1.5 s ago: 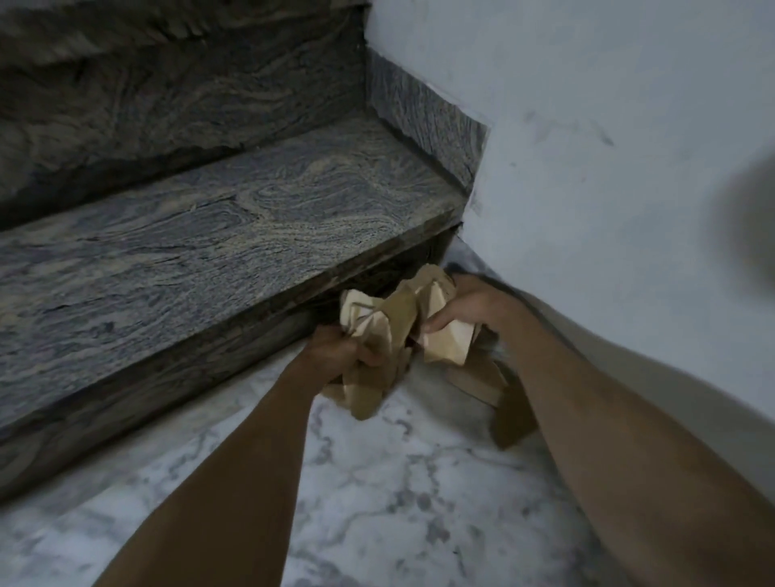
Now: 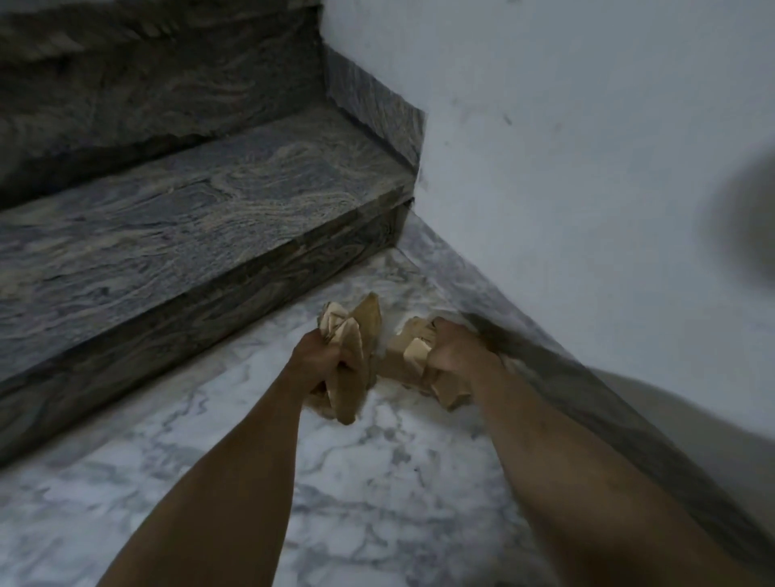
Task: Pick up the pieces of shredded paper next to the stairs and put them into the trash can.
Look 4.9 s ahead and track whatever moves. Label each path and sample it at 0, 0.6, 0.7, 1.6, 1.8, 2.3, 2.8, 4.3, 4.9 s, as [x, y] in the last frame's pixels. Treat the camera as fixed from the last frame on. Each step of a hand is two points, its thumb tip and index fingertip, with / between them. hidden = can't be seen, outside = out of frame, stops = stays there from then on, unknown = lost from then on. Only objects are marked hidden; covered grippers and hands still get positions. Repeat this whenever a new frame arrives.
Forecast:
bunch of torn brown cardboard pieces: [346, 357] [347, 356] [347, 356] [348, 358] [349, 358] [367, 303] [360, 255] hidden hidden
bunch of torn brown cardboard pieces: [420, 357] [420, 353] [426, 348] [457, 380] [456, 377] [422, 308] [436, 261] hidden hidden
left hand: [353, 338]/[347, 339] [360, 365]/[350, 346] [361, 364]/[351, 346] [367, 364]/[350, 346] [364, 366]/[353, 351] [386, 315]/[385, 304] [368, 263]/[381, 260] unknown
right hand: [422, 352]/[434, 320] [426, 374]/[431, 329] [429, 364]/[439, 321] [464, 377]/[477, 356] [456, 367]/[468, 353] [404, 310]/[411, 304] [432, 250]/[429, 249] unknown

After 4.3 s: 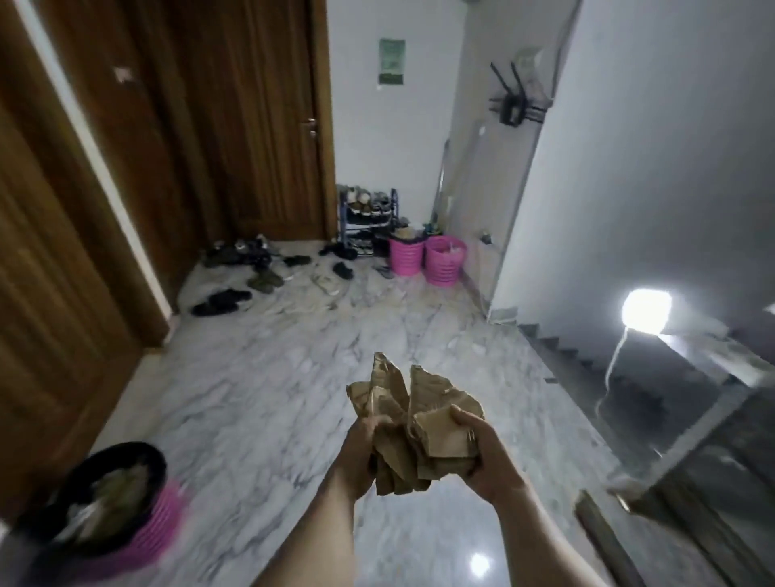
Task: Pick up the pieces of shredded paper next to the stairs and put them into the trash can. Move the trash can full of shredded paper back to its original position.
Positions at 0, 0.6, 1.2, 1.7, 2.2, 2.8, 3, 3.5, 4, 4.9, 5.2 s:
bunch of torn brown cardboard pieces: [384, 424] [95, 403] [51, 456] [77, 514] [79, 517] [77, 463] [78, 412] [172, 301] [276, 245] [414, 220] [436, 230]
bunch of torn brown cardboard pieces: [444, 424] [149, 372] [91, 430] [115, 480] [121, 478] [125, 431] [129, 388] [214, 296] [307, 253] [434, 230] [454, 238]
pink trash can with black liner: [111, 511] [111, 511] [111, 511] [111, 511] [109, 503] [112, 453] [113, 406] [198, 304] [296, 257] [428, 232] [448, 241]
left hand: [401, 423]/[406, 438] [105, 393]/[111, 389] [60, 443]/[61, 445] [90, 499]/[79, 525] [55, 534]/[39, 558] [45, 493]/[45, 487] [42, 440]/[45, 434] [141, 307]/[143, 306] [252, 248]/[255, 249] [400, 219]/[403, 216] [422, 226]/[424, 227]
right hand: [447, 412]/[430, 419] [142, 358]/[143, 370] [86, 422]/[85, 426] [128, 462]/[122, 463] [141, 452]/[146, 453] [159, 405]/[149, 406] [163, 367]/[153, 363] [241, 284]/[238, 282] [328, 246]/[327, 240] [450, 231]/[451, 228] [469, 240]/[470, 237]

